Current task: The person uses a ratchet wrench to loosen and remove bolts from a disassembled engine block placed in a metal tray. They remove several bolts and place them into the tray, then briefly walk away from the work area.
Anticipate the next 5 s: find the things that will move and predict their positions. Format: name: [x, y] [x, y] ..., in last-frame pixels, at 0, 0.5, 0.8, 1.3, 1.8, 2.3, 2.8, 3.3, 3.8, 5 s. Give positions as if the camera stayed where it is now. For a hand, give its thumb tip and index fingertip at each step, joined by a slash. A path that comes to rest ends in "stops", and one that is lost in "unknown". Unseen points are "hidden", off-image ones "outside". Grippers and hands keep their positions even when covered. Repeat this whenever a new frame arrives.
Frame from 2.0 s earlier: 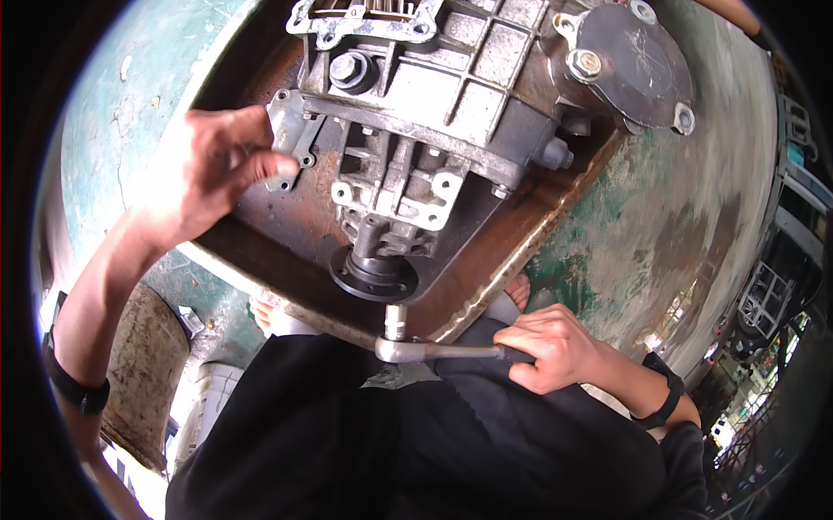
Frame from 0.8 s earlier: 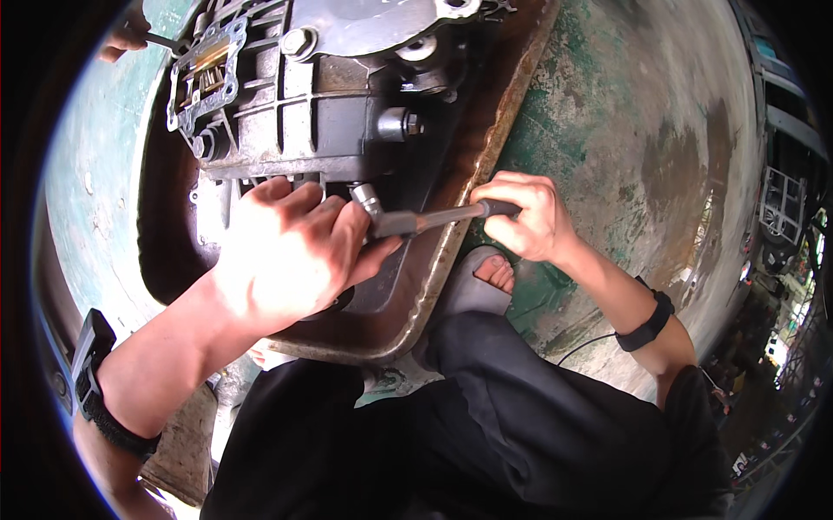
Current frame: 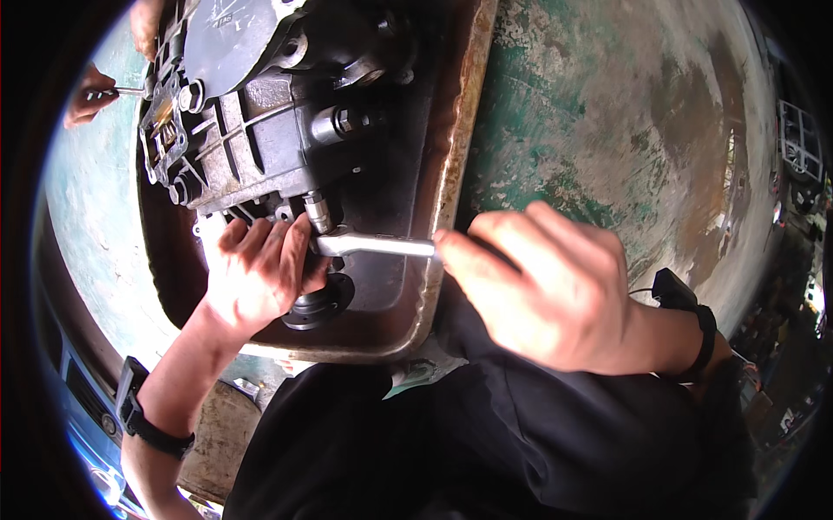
ratchet wrench with black grip and socket: [406, 247] [412, 231] [405, 233] [403, 223] [399, 248] [307, 329] [353, 311] [290, 265] [300, 353] [398, 353]
left hand: [320, 254]/[299, 215] [329, 256]/[310, 220] [324, 264]/[302, 235] [327, 259]/[297, 238] [325, 271]/[299, 235] [309, 284]/[286, 246] [314, 281]/[299, 233] [308, 268]/[296, 227] [325, 281]/[308, 229] [328, 229]/[328, 253]
right hand: [468, 261]/[460, 239] [461, 234]/[476, 206] [452, 237]/[456, 209] [439, 230]/[452, 202] [468, 255]/[473, 237] [317, 515]/[351, 482] [407, 408]/[402, 387] [255, 433]/[265, 408] [291, 426]/[275, 387] [393, 465]/[429, 425]

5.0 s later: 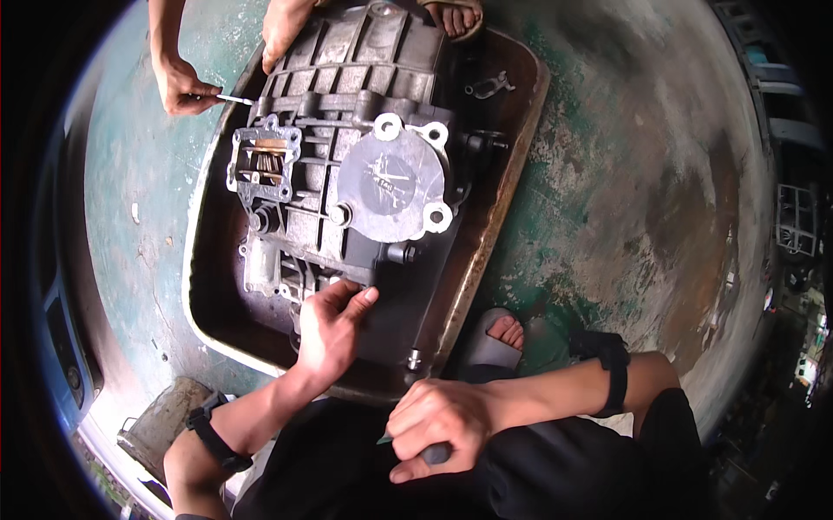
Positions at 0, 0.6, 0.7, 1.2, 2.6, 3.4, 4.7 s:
ratchet wrench with black grip and socket: [422, 390] [445, 378] [447, 378] [444, 383] [439, 377] [436, 336] [439, 302]
steel hex bolt: hidden [370, 290] [372, 290] [372, 289] [366, 276] [368, 274] [377, 266]
left hand: [374, 287]/[368, 306] [368, 287]/[379, 295] [366, 286]/[380, 292] [370, 289]/[383, 291] [368, 278]/[373, 281] [361, 282]/[385, 291] [376, 329]/[383, 300]
right hand: [402, 478]/[435, 449] [433, 435]/[461, 415] [434, 433]/[463, 414] [428, 435]/[460, 415] [427, 425]/[454, 411] [441, 413]/[437, 360] [486, 306]/[484, 280]

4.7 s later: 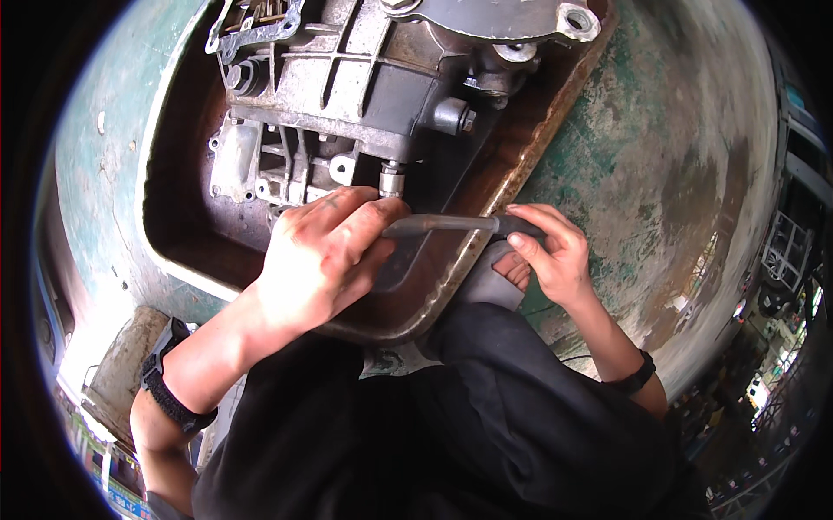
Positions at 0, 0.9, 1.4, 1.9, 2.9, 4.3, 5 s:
ratchet wrench with black grip and socket: [462, 224] [347, 290] [483, 262] [379, 214] [420, 294] [352, 242] [351, 284]
left hand: [379, 249]/[398, 209] [370, 229]/[384, 207] [375, 230]/[392, 203] [371, 239]/[383, 197] [379, 181]/[349, 211] [343, 143]/[338, 180] [416, 177]/[407, 213]
right hand: [510, 238]/[512, 207] [330, 468]/[304, 431] [534, 351]/[582, 298] [202, 340]/[219, 242] [469, 387]/[478, 343] [430, 306]/[449, 260] [708, 476]/[729, 435]

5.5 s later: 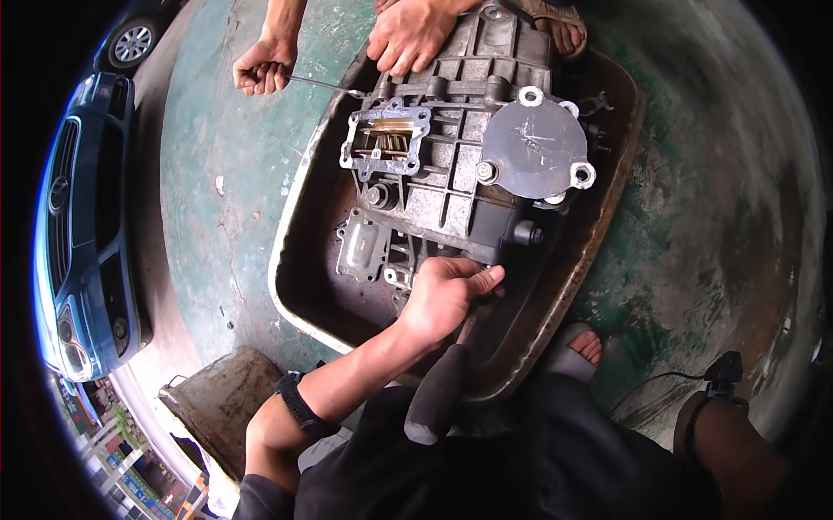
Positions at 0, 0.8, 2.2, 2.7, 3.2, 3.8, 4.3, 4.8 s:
ratchet wrench with black grip and socket: [458, 348] [456, 352] [536, 347] [540, 347] [509, 353] [551, 338] [383, 371] [561, 330]
left hand: [503, 271]/[497, 294] [498, 271]/[493, 297] [496, 264]/[493, 294] [496, 263]/[493, 294] [494, 263]/[494, 288] [494, 261]/[496, 287] [485, 266]/[483, 270] [485, 262]/[493, 288]
right hand: [705, 491]/[725, 456] [483, 424]/[461, 387] unknown

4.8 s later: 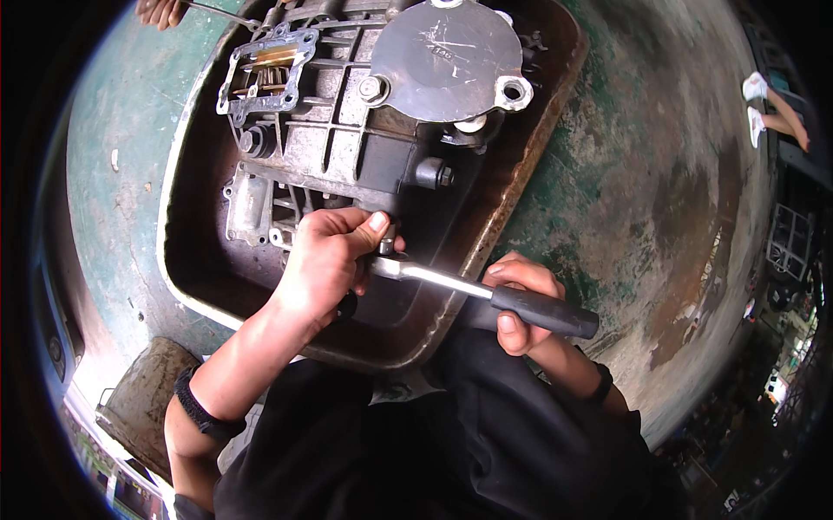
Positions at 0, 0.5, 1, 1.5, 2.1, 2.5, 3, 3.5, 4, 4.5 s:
ratchet wrench with black grip and socket: [482, 291] [449, 290] [454, 279] [340, 307] [355, 323] [485, 265] [458, 248] [456, 247] [457, 246] [430, 329]
left hand: [385, 212]/[396, 242] [359, 211]/[373, 245] [364, 219]/[367, 244] [365, 217]/[365, 245] [373, 217]/[374, 240] [383, 218]/[390, 247] [396, 217]/[401, 244] [396, 217]/[402, 242] [393, 214]/[398, 245] [392, 227]/[389, 249]
right hand: [490, 314]/[495, 262] [441, 295]/[441, 271] [419, 258]/[410, 254] [359, 291]/[373, 248] [359, 280]/[367, 249] [401, 271]/[389, 266] unknown

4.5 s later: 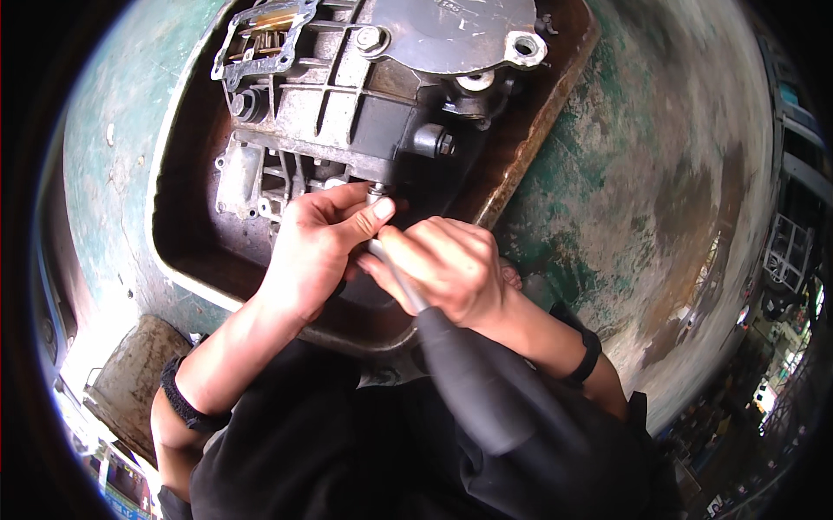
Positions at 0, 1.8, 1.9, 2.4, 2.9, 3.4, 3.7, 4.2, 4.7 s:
ratchet wrench with black grip and socket: [423, 309] [509, 286] [509, 286] [509, 281] [509, 278] [510, 276] [507, 277] [479, 284] [477, 282]
left hand: [387, 199]/[382, 222] [366, 186]/[391, 199] [367, 189]/[388, 198] [378, 193]/[380, 203] [368, 183]/[383, 201] [380, 185]/[380, 194] [392, 193]/[377, 205] [391, 202]/[368, 206] [387, 188]/[376, 202]
right hand: [373, 260]/[386, 234] [471, 274]/[466, 262] [471, 274]/[466, 262] [476, 269]/[464, 257] [476, 268]/[463, 258] [478, 264]/[466, 253] [479, 268]/[457, 257] [443, 265]/[425, 258] [445, 262]/[426, 261]

